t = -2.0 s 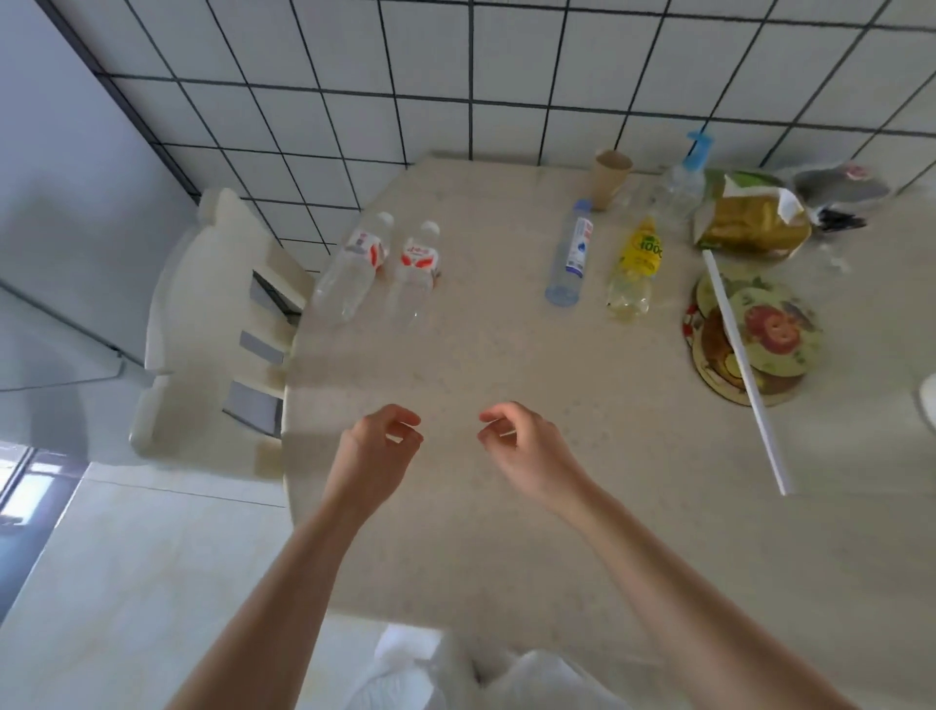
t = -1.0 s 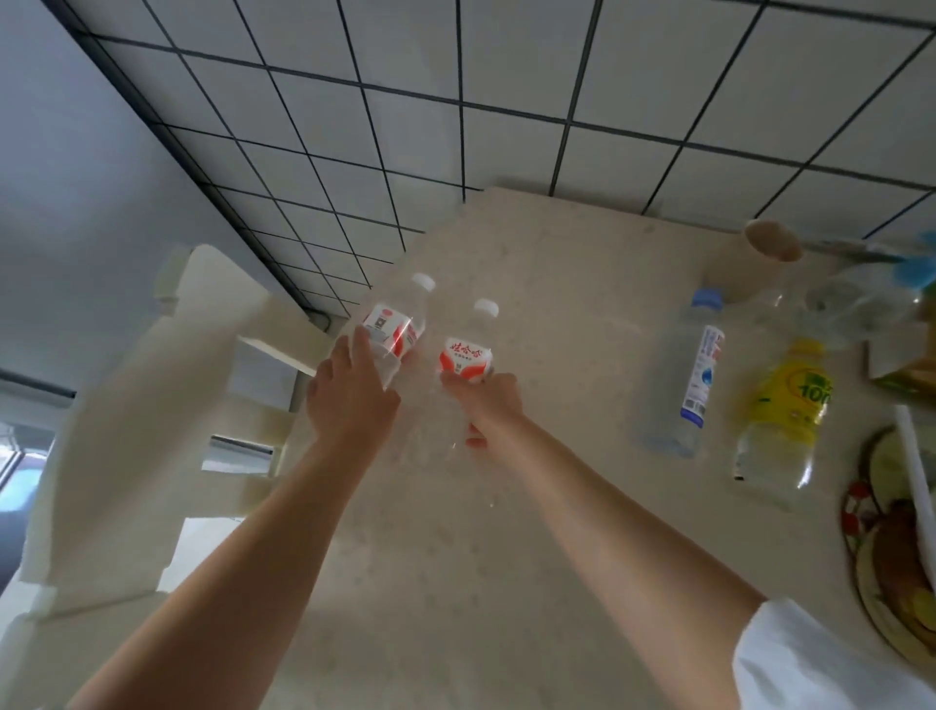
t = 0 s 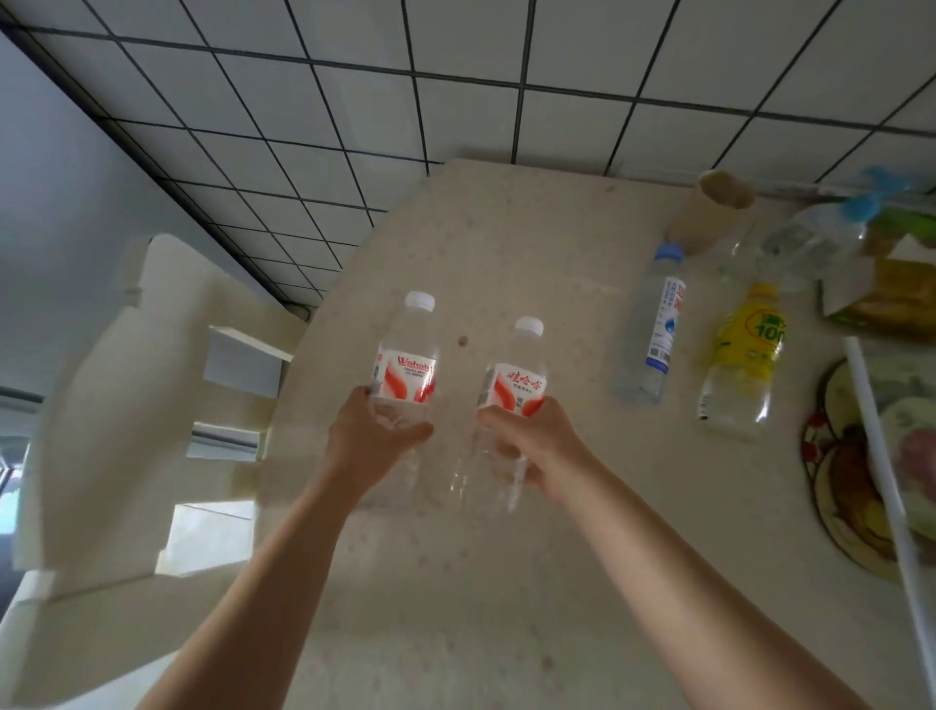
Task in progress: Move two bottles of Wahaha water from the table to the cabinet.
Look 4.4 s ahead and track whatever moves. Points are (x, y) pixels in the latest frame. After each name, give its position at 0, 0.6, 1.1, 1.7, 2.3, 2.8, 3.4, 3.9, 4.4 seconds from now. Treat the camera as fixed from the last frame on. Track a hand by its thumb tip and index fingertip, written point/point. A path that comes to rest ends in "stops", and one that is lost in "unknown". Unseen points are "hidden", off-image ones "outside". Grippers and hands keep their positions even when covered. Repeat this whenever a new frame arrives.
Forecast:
Wahaha water bottle with red and white label: (401, 398) (460, 649) outside outside hidden hidden hidden hidden hidden
Wahaha water bottle with red and white label: (506, 414) (609, 675) outside outside hidden hidden hidden hidden hidden
left hand: (434, 429)/(392, 401) outside/(476, 639) outside outside unknown
right hand: (478, 423)/(486, 416) (559, 682)/(605, 625) outside outside unknown

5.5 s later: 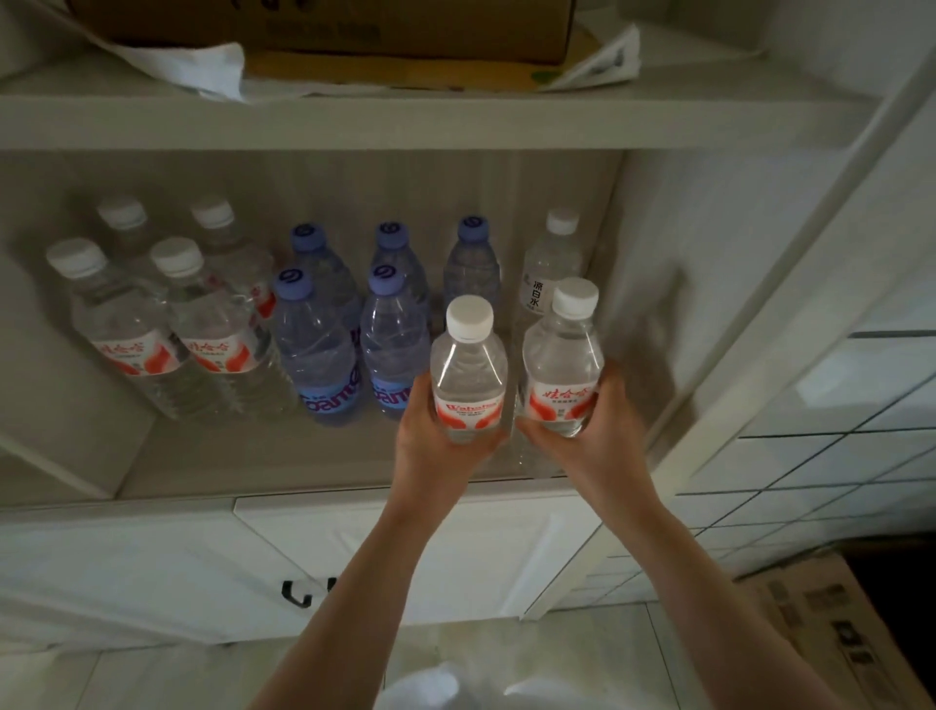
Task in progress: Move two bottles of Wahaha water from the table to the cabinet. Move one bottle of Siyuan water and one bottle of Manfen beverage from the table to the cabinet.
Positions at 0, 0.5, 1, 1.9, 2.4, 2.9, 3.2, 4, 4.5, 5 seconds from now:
Wahaha water bottle with red and white label: (468, 392) (471, 387) (481, 341) (481, 324) (481, 324) hidden hidden hidden hidden hidden
Wahaha water bottle with red and white label: (559, 381) (561, 391) (557, 341) (555, 323) (555, 323) hidden hidden hidden hidden hidden
left hand: (509, 431)/(460, 370) (509, 431)/(440, 379) (510, 383)/(447, 337) (503, 420)/(457, 380) (393, 552)/(387, 527) outside unknown
right hand: (514, 423)/(572, 360) (516, 444)/(569, 384) (513, 384)/(566, 335) (533, 409)/(563, 380) (457, 522)/(457, 481) outside outside unknown

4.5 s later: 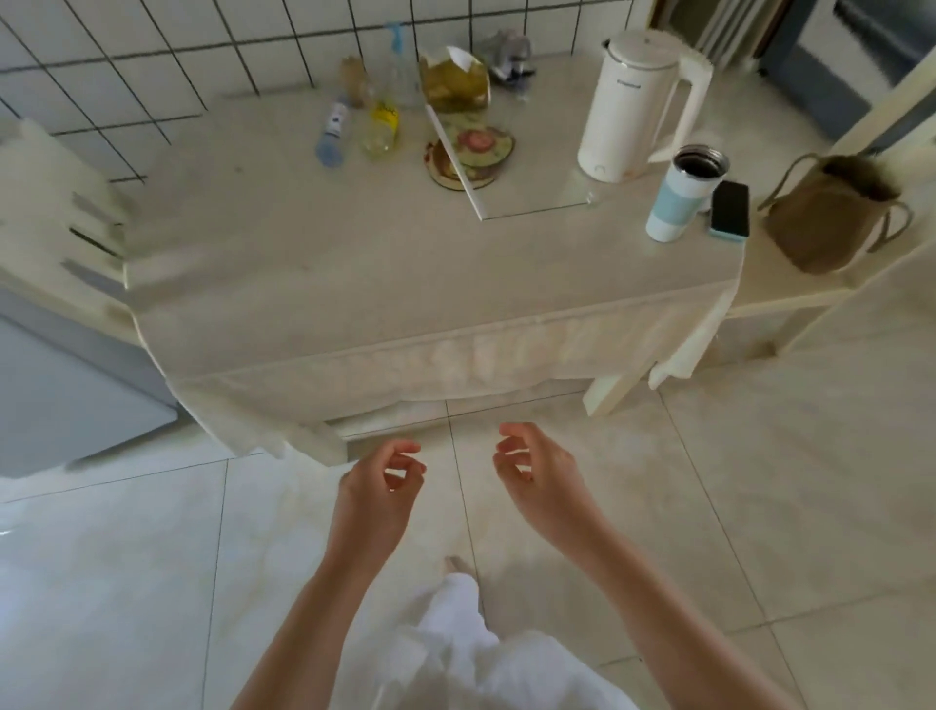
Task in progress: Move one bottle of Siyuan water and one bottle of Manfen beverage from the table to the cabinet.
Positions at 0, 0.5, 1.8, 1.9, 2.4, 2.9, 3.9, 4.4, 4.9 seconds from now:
Siyuan water bottle with blue cap: (333, 133) (333, 133) (333, 133) (333, 133) (347, 133) (344, 136) (432, 190) (583, 242) (697, 373)
Manfen drink bottle with yellow label: (380, 129) (380, 129) (380, 129) (380, 129) (375, 126) (383, 136) (480, 189) (640, 292) (697, 473)
left hand: (414, 466)/(422, 452) (381, 323)/(386, 315) (328, 115)/(314, 111) (333, 116)/(314, 113) (361, 130)/(331, 130) (354, 137)/(333, 128) (440, 192)/(435, 186) (584, 252)/(589, 238) (686, 387)/(713, 377)
right hand: (498, 452)/(498, 426) (422, 312)/(423, 300) (369, 105)/(381, 120) (364, 108)/(376, 119) (345, 102)/(376, 130) (360, 124)/(374, 135) (454, 186)/(455, 181) (609, 258)/(641, 282) (691, 422)/(717, 477)

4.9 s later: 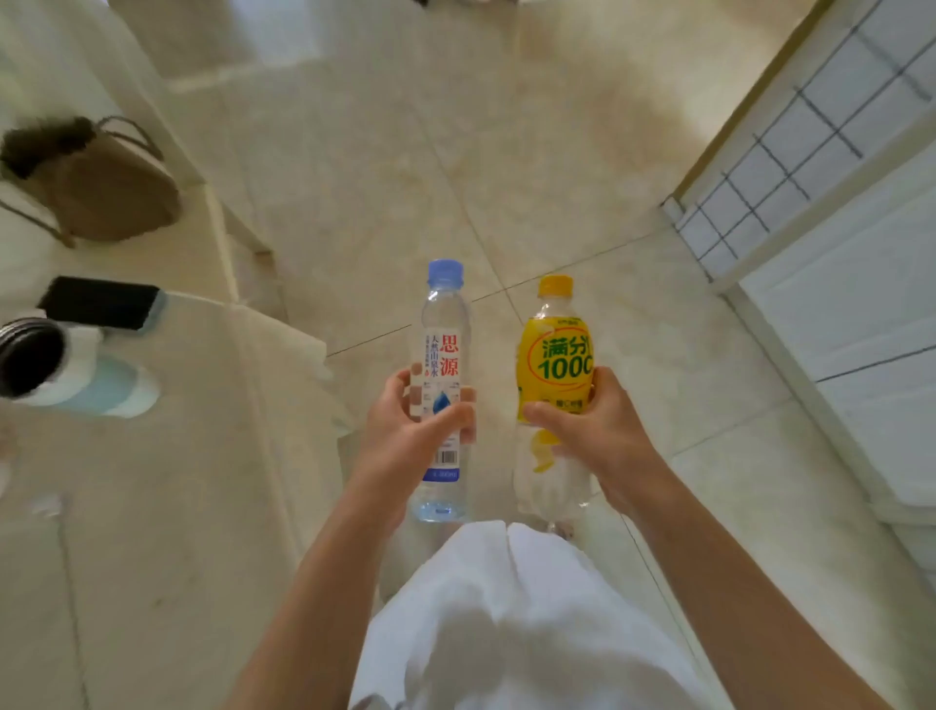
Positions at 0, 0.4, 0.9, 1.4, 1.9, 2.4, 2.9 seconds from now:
Siyuan water bottle with blue cap: (442, 392) (698, 365) outside outside outside outside outside
Manfen drink bottle with yellow label: (553, 398) (789, 414) outside outside outside outside outside
left hand: (474, 413)/(444, 375) (726, 391)/(702, 354) outside outside outside outside outside
right hand: (520, 411)/(555, 381) (760, 409)/(785, 401) outside outside outside outside outside

